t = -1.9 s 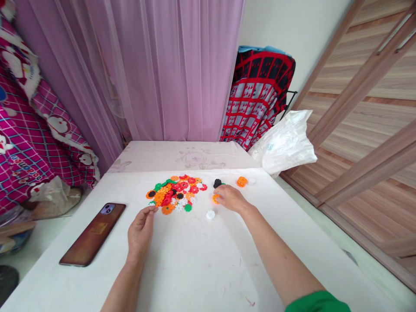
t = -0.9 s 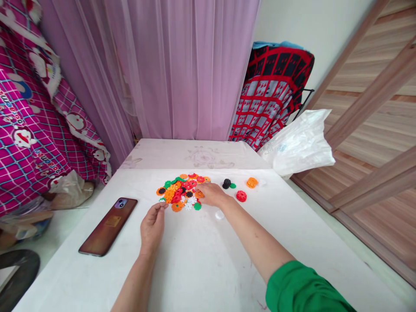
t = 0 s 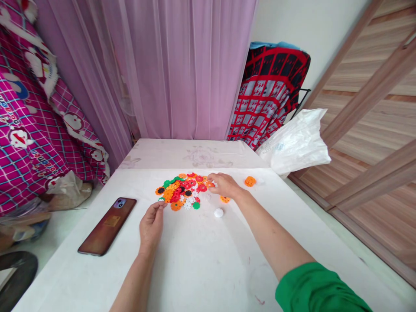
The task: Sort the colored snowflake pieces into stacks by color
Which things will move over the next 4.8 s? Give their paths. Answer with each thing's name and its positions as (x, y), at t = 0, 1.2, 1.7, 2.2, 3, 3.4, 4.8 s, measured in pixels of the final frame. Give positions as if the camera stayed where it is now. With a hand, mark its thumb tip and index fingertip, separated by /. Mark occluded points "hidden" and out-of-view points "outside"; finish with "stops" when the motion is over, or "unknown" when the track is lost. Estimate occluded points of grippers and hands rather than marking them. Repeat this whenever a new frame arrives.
white snowflake piece: hidden (208, 184) (216, 201) (218, 209) hidden hidden hidden
white snowflake piece: hidden hidden hidden hidden (194, 194) (216, 201) hidden
right hand: (211, 189)/(207, 181) (210, 199)/(205, 195) (219, 205)/(214, 198) (223, 214)/(217, 207) (196, 197)/(192, 193) (220, 204)/(215, 200) (188, 210)/(186, 204)

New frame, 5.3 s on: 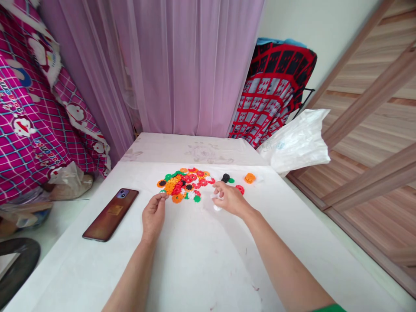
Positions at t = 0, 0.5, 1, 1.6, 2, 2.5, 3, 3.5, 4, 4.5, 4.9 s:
white snowflake piece: (215, 195) (219, 204) hidden hidden hidden hidden hidden hidden hidden hidden hidden
white snowflake piece: hidden hidden hidden (195, 193) (224, 199) (218, 203) hidden hidden hidden hidden hidden
white snowflake piece: hidden hidden hidden hidden hidden hidden (191, 195) (218, 193) (219, 203) hidden hidden
right hand: (215, 200)/(211, 189) (222, 207)/(218, 196) (209, 199)/(205, 197) (197, 197)/(193, 190) (227, 204)/(223, 195) (222, 207)/(218, 199) (193, 198)/(190, 195) (220, 198)/(216, 191) (223, 207)/(218, 199) (219, 211)/(213, 206) (221, 214)/(217, 208)

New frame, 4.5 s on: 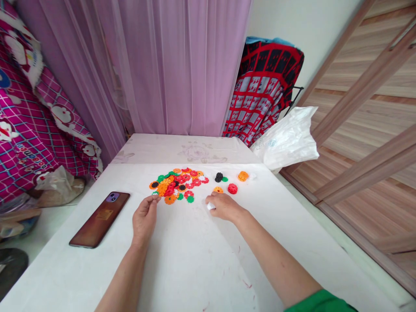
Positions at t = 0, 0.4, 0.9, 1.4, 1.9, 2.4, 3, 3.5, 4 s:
stack of white snowflake pieces: (211, 206) (213, 207) (255, 191) (255, 181) (256, 183) (255, 181) (254, 182) (255, 179) (255, 184)
right hand: (213, 210)/(207, 206) (215, 213)/(211, 207) (257, 196)/(253, 192) (255, 188)/(255, 180) (258, 188)/(259, 189) (256, 185)/(257, 185) (252, 184)/(257, 185) (252, 182)/(258, 184) (253, 190)/(261, 186)

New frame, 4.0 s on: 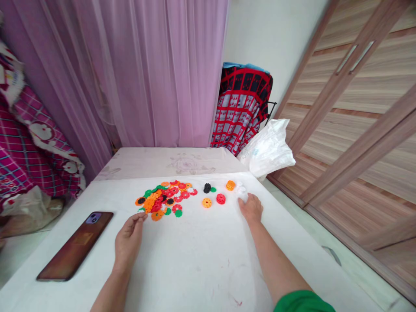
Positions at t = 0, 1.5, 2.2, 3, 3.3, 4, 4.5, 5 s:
pile of mixed-color snowflake pieces: (164, 198) (164, 198) (173, 199) (172, 209) (173, 207) (171, 204) stops
red snowflake piece: hidden hidden hidden hidden hidden (176, 211) (186, 210) (221, 196)
left hand: (143, 218)/(144, 216) (166, 245)/(162, 227) (173, 206)/(172, 194) (170, 217)/(168, 199) (171, 220)/(166, 204) (144, 216)/(145, 208) (144, 227)/(145, 216) (144, 228)/(145, 217)
right hand: (242, 199)/(249, 194) (200, 230)/(196, 223) (196, 223)/(189, 217) (185, 201)/(179, 197) (182, 220)/(175, 216) (173, 213)/(177, 208) (184, 212)/(188, 209) (222, 196)/(224, 195)

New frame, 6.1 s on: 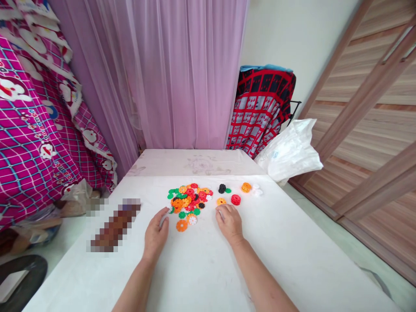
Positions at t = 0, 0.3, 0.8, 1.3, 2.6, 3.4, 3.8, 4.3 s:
black snowflake piece: (202, 205) (201, 207) (205, 209) (207, 212) stops
orange snowflake piece: hidden hidden hidden (202, 206) (222, 202) (221, 201) (221, 202) hidden
right hand: (218, 211)/(215, 211) (201, 210)/(198, 204) (206, 211)/(204, 206) (201, 208)/(202, 205) (227, 200)/(228, 198) (220, 204)/(220, 195) (220, 204)/(218, 198) (215, 205)/(212, 203)

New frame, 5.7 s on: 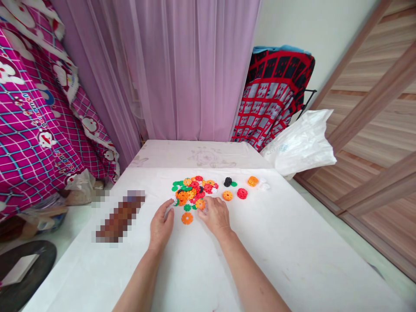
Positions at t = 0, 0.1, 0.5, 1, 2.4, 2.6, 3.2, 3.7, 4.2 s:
orange snowflake piece: (201, 204) (214, 196) (228, 194) hidden hidden hidden hidden hidden hidden
orange snowflake piece: (187, 218) (187, 218) (187, 218) (187, 218) (227, 194) stops
right hand: (202, 207)/(204, 201) (214, 200)/(218, 195) (228, 197)/(232, 193) (214, 203)/(213, 204) (228, 197)/(232, 194) (229, 202)/(228, 205) (229, 198)/(233, 191) (225, 195)/(229, 188) (201, 198)/(200, 193)

